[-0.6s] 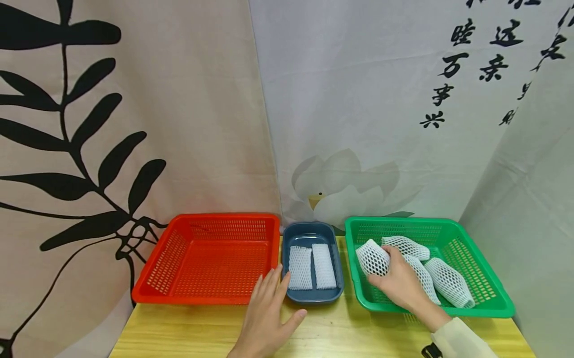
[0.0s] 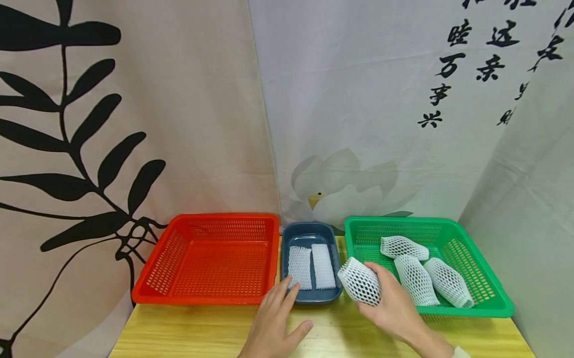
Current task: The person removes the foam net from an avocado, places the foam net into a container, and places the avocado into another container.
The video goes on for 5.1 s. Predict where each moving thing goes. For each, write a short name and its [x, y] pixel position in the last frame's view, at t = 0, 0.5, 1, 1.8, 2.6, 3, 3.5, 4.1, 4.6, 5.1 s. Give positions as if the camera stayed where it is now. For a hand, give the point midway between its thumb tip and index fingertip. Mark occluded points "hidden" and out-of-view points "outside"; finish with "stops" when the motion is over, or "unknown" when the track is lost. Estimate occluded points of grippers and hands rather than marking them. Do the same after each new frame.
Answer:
dark green avocado: [362, 284] [351, 307] [343, 324] [335, 343] [333, 345] [335, 345] stops
white foam net: [360, 282] [349, 305] [341, 323] [332, 342] [331, 344] [336, 344] [340, 344] [343, 343] stops
left hand: [300, 303] [300, 309] [301, 317] [300, 334] [301, 341] [303, 341] [307, 341] [310, 341] [313, 340] [315, 339]
right hand: [355, 282] [346, 305] [338, 322] [324, 341] [325, 343] [332, 343] [338, 343] [341, 343] [344, 341] [345, 341]

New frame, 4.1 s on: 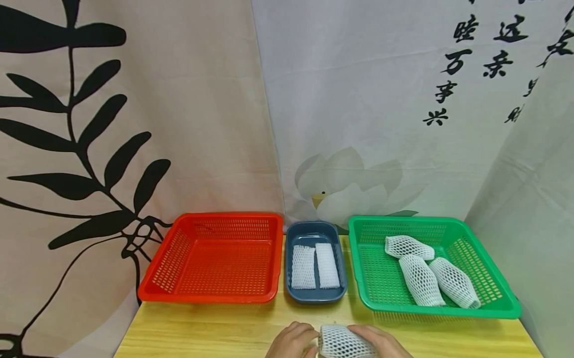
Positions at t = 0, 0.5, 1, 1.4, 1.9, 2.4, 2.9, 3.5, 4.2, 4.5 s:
dark green avocado: [341, 344] [341, 343] [341, 343] [341, 343] [338, 344] [336, 345] [331, 346] [328, 346] [321, 343] [310, 337]
white foam net: [346, 343] [348, 342] [349, 342] [350, 342] [350, 343] [351, 343] [350, 345] [350, 345] [356, 342] [356, 335]
left hand: [313, 340] [316, 340] [319, 338] [321, 338] [332, 344] [333, 347] [329, 342] [328, 343] [318, 342] [307, 337]
right hand: [345, 343] [348, 340] [349, 341] [350, 340] [351, 342] [351, 342] [352, 344] [354, 345] [362, 341] [362, 337]

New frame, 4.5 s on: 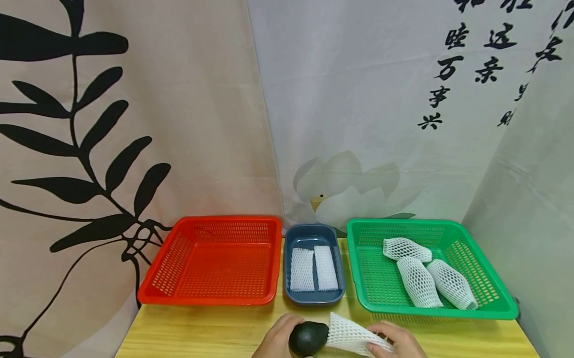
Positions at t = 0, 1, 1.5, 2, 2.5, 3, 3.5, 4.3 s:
dark green avocado: [309, 338] [274, 304] [260, 286] [253, 280] [247, 275] [244, 276] [240, 275] [237, 271]
white foam net: [354, 336] [339, 292] [325, 269] [312, 259] [301, 254] [296, 252] [295, 260] [298, 262]
left hand: [306, 338] [271, 305] [258, 286] [250, 279] [244, 276] [242, 276] [239, 273] [235, 268]
right hand: [360, 338] [343, 299] [333, 276] [317, 264] [302, 258] [293, 260] [289, 274] [289, 278]

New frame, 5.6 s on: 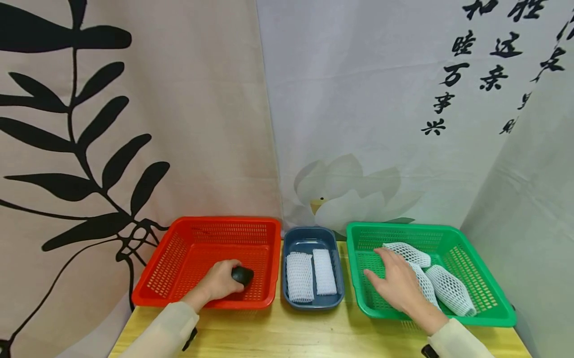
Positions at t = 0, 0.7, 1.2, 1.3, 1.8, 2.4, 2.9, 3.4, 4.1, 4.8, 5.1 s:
dark green avocado: [425, 284] [425, 284] [409, 277] [408, 277] [404, 278] [409, 273] [411, 268] [408, 271] [390, 288] [361, 318] [349, 330]
white foam net: [426, 286] [426, 286] [408, 276] [407, 276] [403, 277] [407, 271] [410, 266] [405, 268] [388, 286] [358, 317] [346, 329]
left hand: [239, 275] [239, 280] [237, 280] [237, 280] [237, 280] [235, 276] [233, 267] [235, 263] [248, 270] [262, 290] [268, 301]
right hand: [364, 259] [398, 270] [404, 288] [403, 289] [403, 279] [405, 272] [405, 265] [400, 267] [383, 284] [355, 312] [345, 325]

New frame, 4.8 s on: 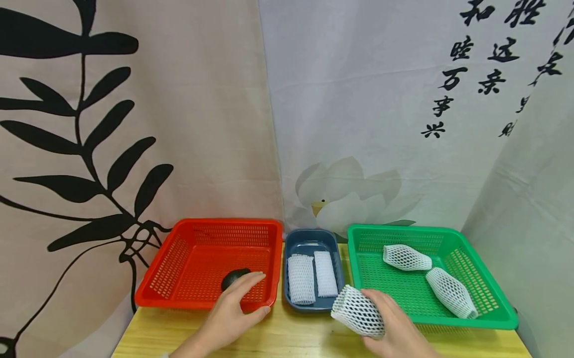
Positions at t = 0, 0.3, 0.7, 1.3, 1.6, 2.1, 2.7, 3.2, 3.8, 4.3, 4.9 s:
dark green avocado: [361, 314] [350, 328] [341, 339] [334, 344] [333, 345] [334, 347] [335, 347] [335, 347] [333, 348] [331, 348] [324, 349]
white foam net: [358, 312] [347, 326] [338, 337] [331, 343] [331, 344] [332, 346] [336, 346] [340, 346] stops
left hand: [264, 291] [270, 301] [282, 316] [292, 336] [296, 339] unknown
right hand: [356, 313] [346, 326] [332, 338] [326, 344] [326, 346] [326, 348] [331, 347] [335, 347] [335, 349] [336, 350] [342, 351]

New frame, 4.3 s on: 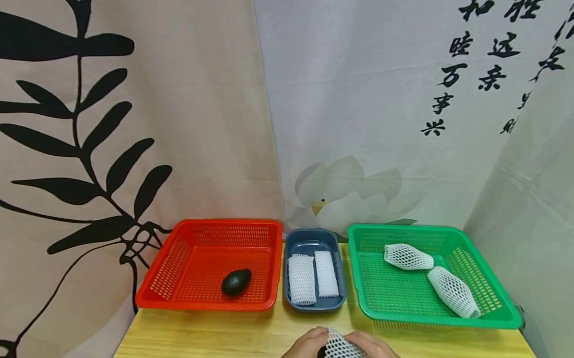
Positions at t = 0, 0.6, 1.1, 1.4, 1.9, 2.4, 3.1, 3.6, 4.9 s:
dark green avocado: [332, 349] [325, 350] [319, 349] [315, 347] [299, 332] [269, 303] [238, 272] [227, 264] [223, 266]
white foam net: [343, 347] [344, 348] [347, 349] [353, 347] [352, 338] [344, 312] [328, 263] [319, 254] [321, 264]
left hand: [332, 350] [327, 348] [322, 349] [315, 346] [295, 332] [266, 304] [236, 272] [226, 263] [221, 264]
right hand: [337, 351] [343, 351] [349, 350] [353, 347] [353, 340] [348, 315] [333, 267] [325, 260] [309, 284]

